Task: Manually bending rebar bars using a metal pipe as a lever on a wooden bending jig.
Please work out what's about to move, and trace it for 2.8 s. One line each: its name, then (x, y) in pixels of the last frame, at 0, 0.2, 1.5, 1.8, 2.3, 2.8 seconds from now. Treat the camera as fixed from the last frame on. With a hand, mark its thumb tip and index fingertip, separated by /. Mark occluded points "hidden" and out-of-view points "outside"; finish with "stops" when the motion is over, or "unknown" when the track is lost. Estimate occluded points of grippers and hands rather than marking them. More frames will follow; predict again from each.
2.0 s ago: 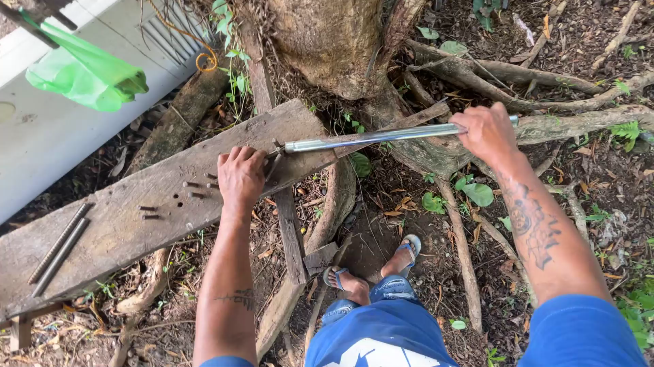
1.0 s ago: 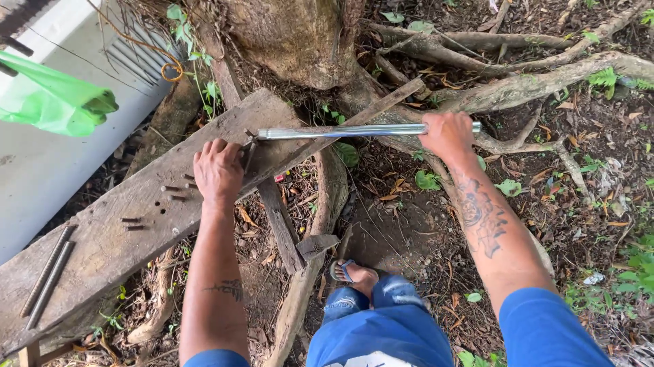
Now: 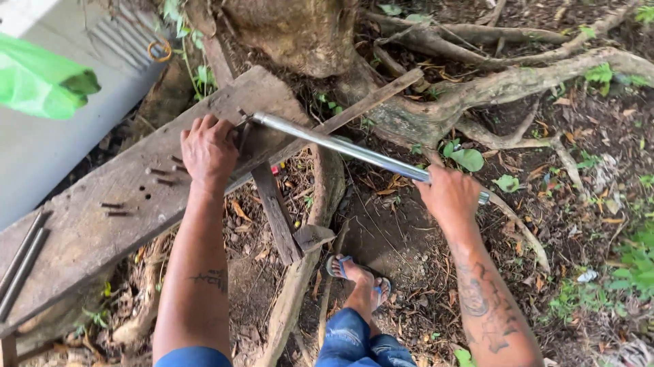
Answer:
shiny metal pipe: (370, 157) (370, 155) (371, 155) (370, 157) (346, 195) (345, 209)
short hooked rebar piece: (242, 123) (241, 126) (241, 126) (242, 123) (251, 104) (245, 120)
left hand: (228, 136)/(231, 130) (233, 133)/(229, 132) (231, 135)/(229, 133) (232, 134)/(230, 130) (229, 108)/(235, 108) (231, 130)/(232, 127)
right hand: (419, 181)/(430, 178) (419, 180)/(433, 173) (431, 185)/(440, 180) (427, 189)/(436, 185) (386, 262)/(403, 268) (381, 276)/(398, 275)

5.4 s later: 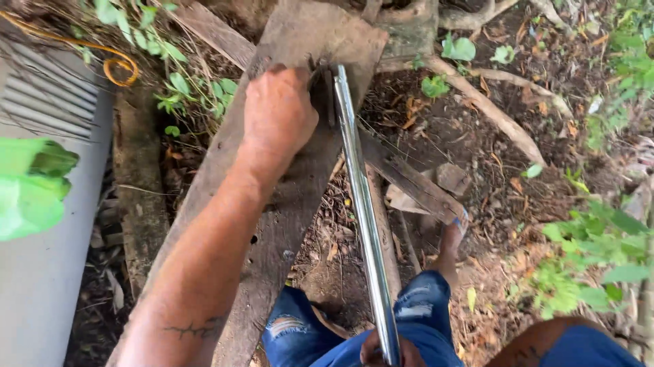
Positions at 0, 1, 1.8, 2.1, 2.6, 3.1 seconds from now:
shiny metal pipe: (366, 216) (473, 198) (468, 197) (481, 188) stops
short hooked rebar piece: (318, 71) (332, 37) (285, 106) (297, 120) (290, 122) (292, 133)
left hand: (295, 102)/(304, 94) (324, 66)/(317, 43) (277, 113)/(269, 103) (278, 140)/(271, 120) (275, 157)/(270, 135) (297, 170)/(265, 153)
right hand: outside/(364, 357) (505, 279)/(501, 275) (486, 258)/(484, 256) (499, 258)/(493, 250) (501, 253)/(500, 251) (502, 249)/(498, 249)

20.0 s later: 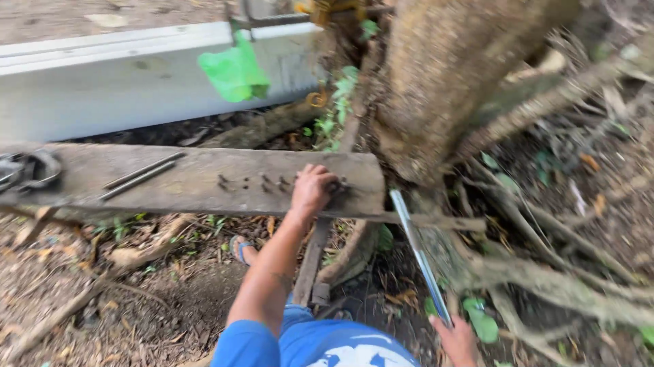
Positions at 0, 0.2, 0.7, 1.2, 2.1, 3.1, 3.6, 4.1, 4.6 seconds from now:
shiny metal pipe: (423, 263) (420, 259) (443, 255) (454, 232) (446, 201) (433, 208) (430, 207) (431, 206) (436, 211)
short hooked rebar piece: (342, 186) (347, 183) (346, 182) (345, 183) (343, 185) (335, 183) (314, 184) (319, 185) (321, 186)
left hand: (332, 186)/(336, 180) (331, 185)/(336, 179) (329, 185)/(335, 178) (329, 184)/(336, 178) (329, 186)/(335, 179) (325, 186)/(332, 179) (283, 204)/(275, 190) (306, 201)/(296, 149) (304, 203)/(299, 150)
right hand: (433, 317)/(441, 323) (436, 309)/(444, 316) (462, 283)/(470, 287) (481, 253)/(489, 256) (475, 201)/(475, 204) (467, 220)/(471, 221) (475, 220)/(482, 219) (477, 220)/(483, 219) (482, 223)/(487, 223)

